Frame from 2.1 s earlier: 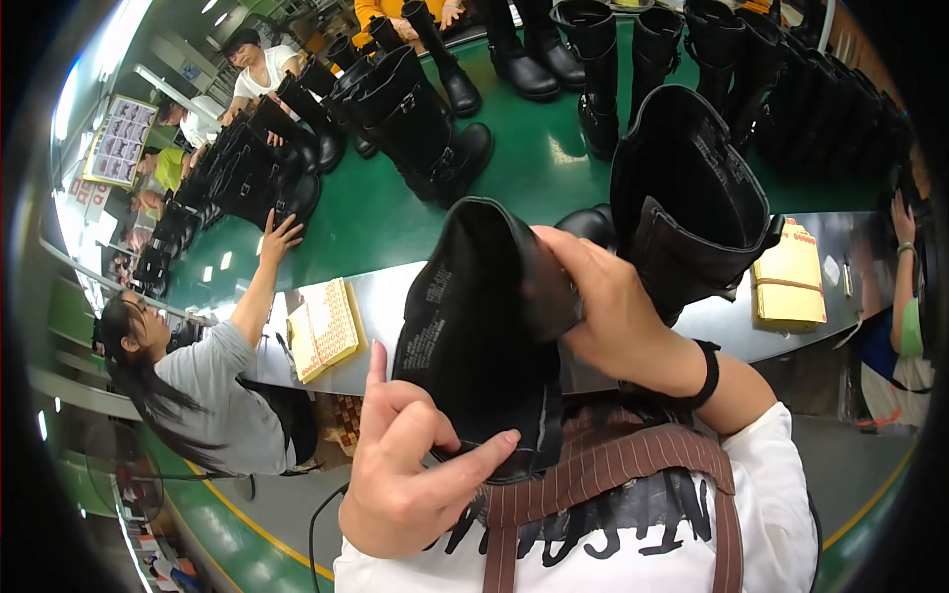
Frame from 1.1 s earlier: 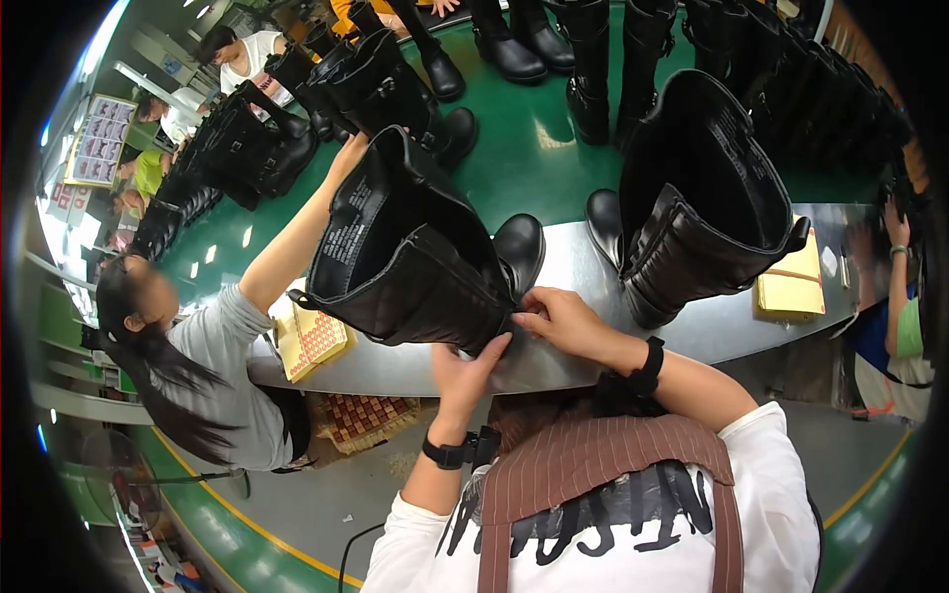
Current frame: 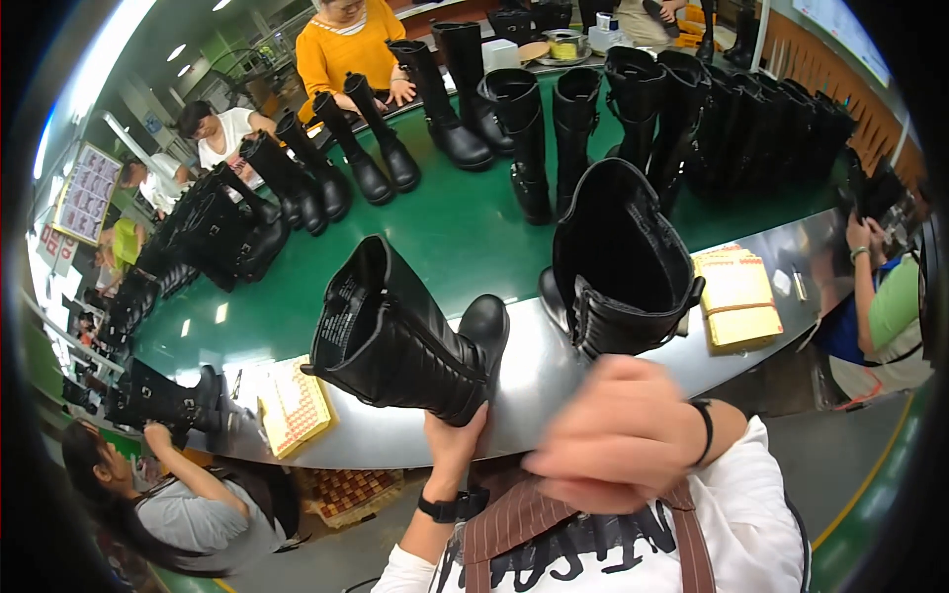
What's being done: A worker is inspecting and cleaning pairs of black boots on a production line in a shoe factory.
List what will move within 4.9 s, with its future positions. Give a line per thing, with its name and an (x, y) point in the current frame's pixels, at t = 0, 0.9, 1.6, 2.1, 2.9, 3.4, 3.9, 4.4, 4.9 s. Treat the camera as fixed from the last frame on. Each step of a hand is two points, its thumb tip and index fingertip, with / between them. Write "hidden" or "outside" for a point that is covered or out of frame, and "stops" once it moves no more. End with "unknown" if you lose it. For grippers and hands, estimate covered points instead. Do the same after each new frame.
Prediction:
black quilted buckle boot: (415, 341) (410, 345) (410, 345) (410, 345) (410, 345) (410, 345) (458, 342) (464, 347) (472, 366)
black quilted buckle boot: (620, 267) (644, 290) (655, 284) (648, 278) (658, 272) (627, 278) (641, 295) (649, 297) (625, 311)
left hand: (488, 406)/(456, 386) (592, 372)/(576, 363) (615, 342)/(610, 392) (638, 308)/(643, 351) (641, 294)/(656, 351) (474, 428)/(445, 402) (495, 365)/(510, 340) (513, 372)/(529, 345) (505, 363)/(534, 367)
right hand: (549, 471)/(560, 452) (667, 363)/(719, 239) (610, 372)/(613, 337) (723, 335)/(738, 249) (617, 365)/(617, 325) (614, 373)/(609, 324) (626, 340)/(595, 329) (630, 346)/(590, 341) (598, 339)/(578, 343)

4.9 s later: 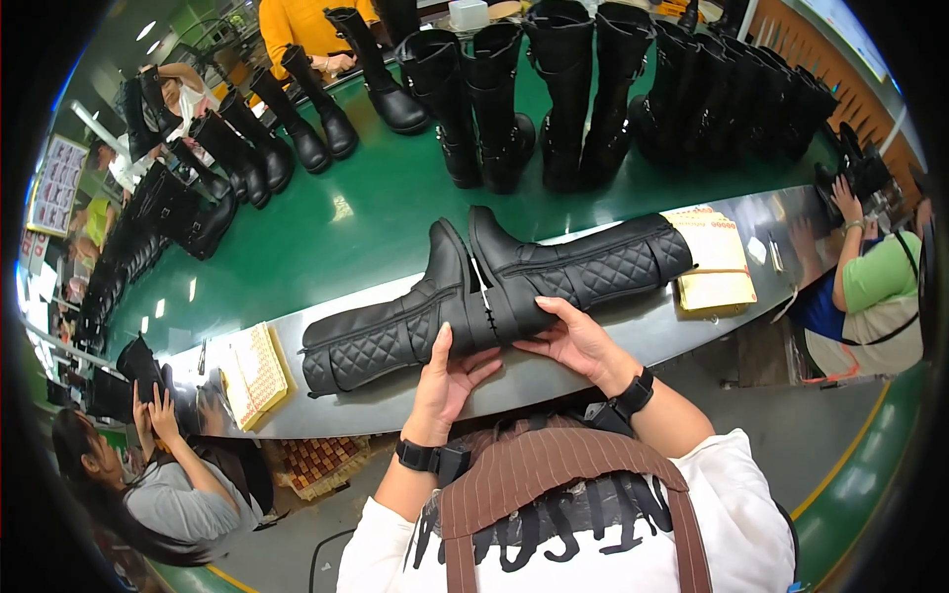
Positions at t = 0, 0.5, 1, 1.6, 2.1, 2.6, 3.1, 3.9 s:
black quilted buckle boot: (393, 332) (414, 326) (405, 316) (405, 316) (405, 316) (405, 316) (405, 316) (332, 315)
black quilted buckle boot: (571, 271) (562, 280) (562, 280) (562, 280) (562, 280) (562, 280) (562, 280) (600, 237)
small metal thread snips: (776, 255) (776, 255) (772, 249) (620, 309) (531, 300) (663, 255) (764, 254) (764, 254)
left hand: (443, 326)/(477, 329) (436, 345)/(470, 389) (473, 327)/(466, 323) (491, 287)/(482, 282) (498, 286)/(487, 285) (471, 288)/(463, 288) (430, 382)/(446, 383) (404, 342)/(400, 338)
right hand: (543, 301)/(523, 304) (673, 317)/(660, 317) (769, 251)/(775, 249) (631, 315)/(628, 307) (532, 308)/(550, 302) (657, 262)/(671, 265) (698, 267)/(693, 282) (577, 293)/(570, 281)

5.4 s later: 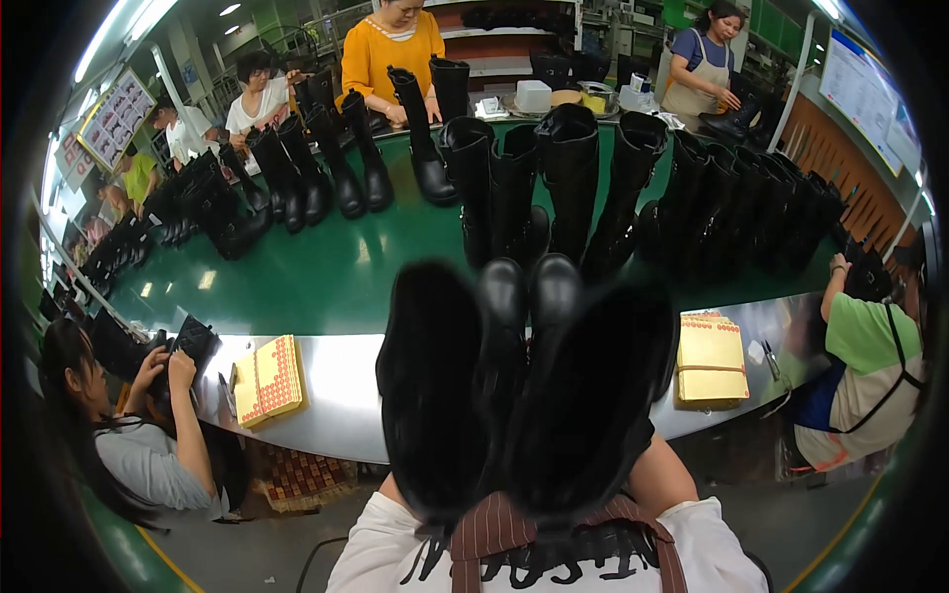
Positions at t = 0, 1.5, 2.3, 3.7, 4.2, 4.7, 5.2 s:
black quilted buckle boot: (445, 378) (477, 254) (534, 372) (513, 107) (480, 98) stops
black quilted buckle boot: (581, 378) (590, 254) (629, 387) (536, 86) (519, 91) stops
left hand: (456, 351)/(494, 334) (449, 362)/(457, 333) (472, 387)/(503, 389) (391, 359)/(411, 354) (389, 350)/(404, 348) (384, 342)/(402, 338) (407, 341)/(414, 335)
right hand: (581, 339)/(549, 332) (619, 356)/(597, 335) (652, 372)/(573, 224) (530, 100)/(538, 96) (525, 31)/(540, 27) (609, 414)/(622, 426) (611, 409)/(621, 425)

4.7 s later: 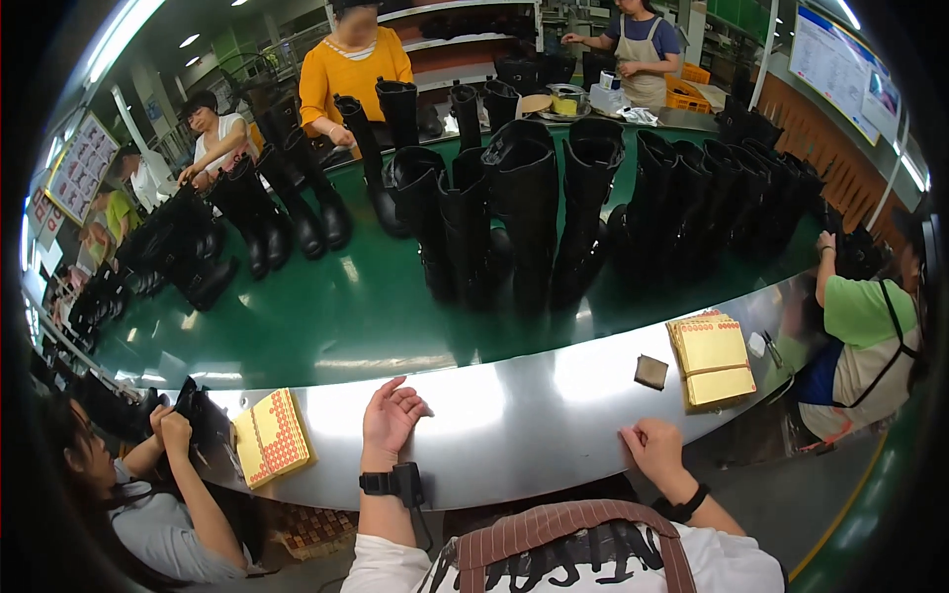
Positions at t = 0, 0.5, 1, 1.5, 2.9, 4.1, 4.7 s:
pair of black buckle boots: (449, 222) (449, 222) (449, 222) (449, 222) (410, 239) (333, 300) (333, 300)
left hand: (385, 386)/(403, 378) (410, 383)/(414, 374) (515, 440)/(504, 399) unknown
right hand: (623, 428)/(637, 438) (624, 422)/(636, 437) (624, 419)/(633, 432) (616, 419)/(623, 425) (605, 429)/(611, 429) (603, 430)/(606, 427) (597, 434)/(606, 420)

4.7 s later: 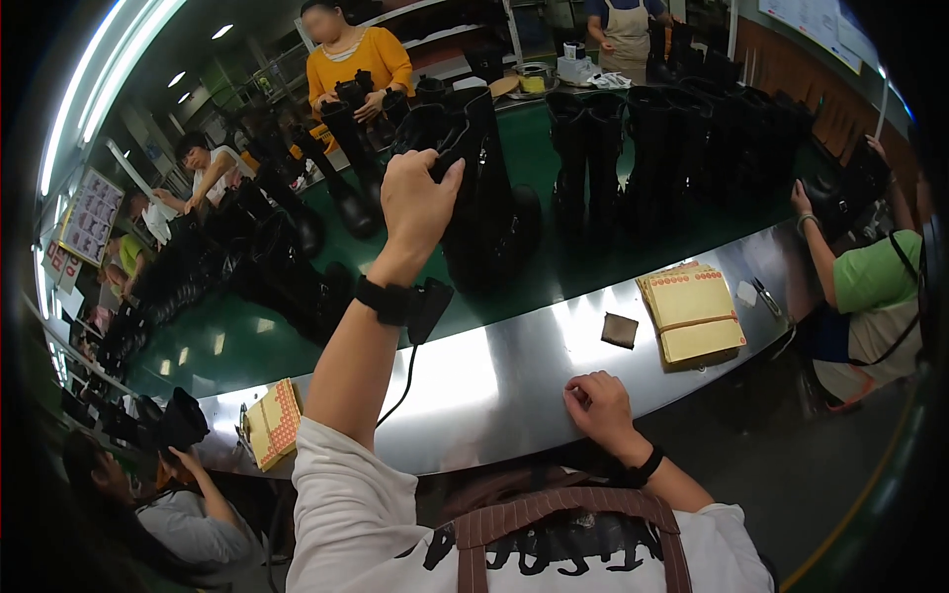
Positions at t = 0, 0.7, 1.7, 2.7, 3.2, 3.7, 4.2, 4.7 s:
tall black quilted boot: (452, 193) (391, 354) (404, 338) (369, 374) (367, 350) (372, 349) (359, 345) (368, 342)
tall black quilted boot: (492, 185) (584, 266) (570, 272) stops
left hand: (466, 161)/(436, 160) (436, 405)/(294, 410) (398, 376)/(408, 368) (383, 512)/(391, 480) (347, 360)/(210, 382) (463, 429)/(444, 411) (460, 419)/(440, 398) (463, 416)/(438, 399)
right hand: (567, 397)/(574, 382) (578, 347)/(579, 322) (437, 357)/(460, 315) (446, 365)/(447, 314) (474, 389)/(476, 366) (470, 415)/(484, 427) (408, 388)/(413, 417) (395, 397)/(400, 400)

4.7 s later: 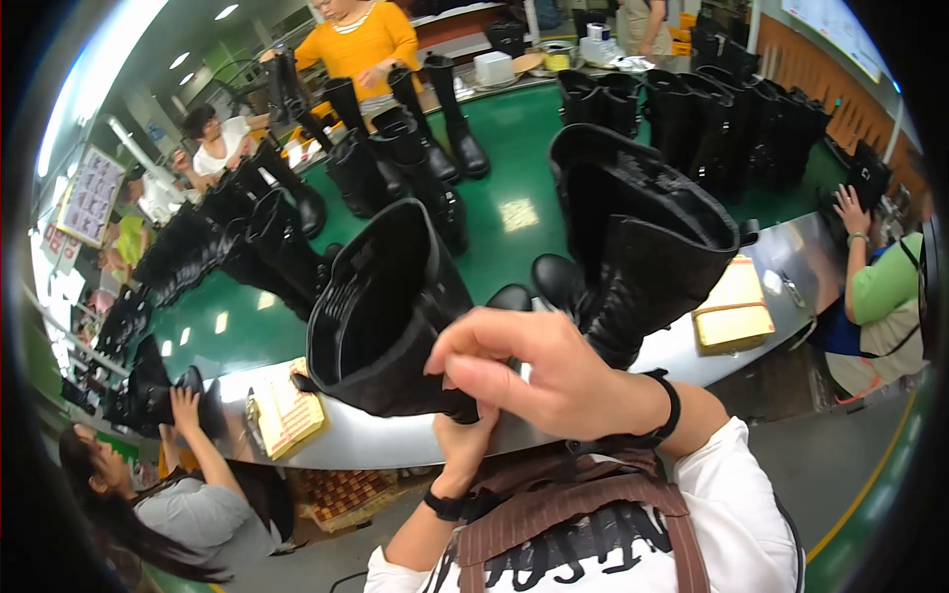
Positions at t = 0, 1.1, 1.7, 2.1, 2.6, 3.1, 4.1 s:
tall black quilted boot: (397, 319) (397, 322) (397, 322) (397, 322) (397, 322) (397, 322) (435, 335)
tall black quilted boot: (638, 245) (631, 264) (665, 252) (670, 253) (658, 258) (665, 256) (652, 293)
left hand: (500, 399)/(472, 381) (581, 274)/(583, 294) (590, 360)/(581, 346) (596, 354)/(596, 370) (618, 289)/(629, 338) (540, 455)/(532, 438) (500, 371)/(514, 338)
right hand: (472, 381)/(473, 384) (749, 282)/(752, 235) (632, 387)/(643, 328) (616, 370)/(622, 342) (607, 367)/(620, 324) (620, 373)/(625, 329) (607, 350)/(579, 330)

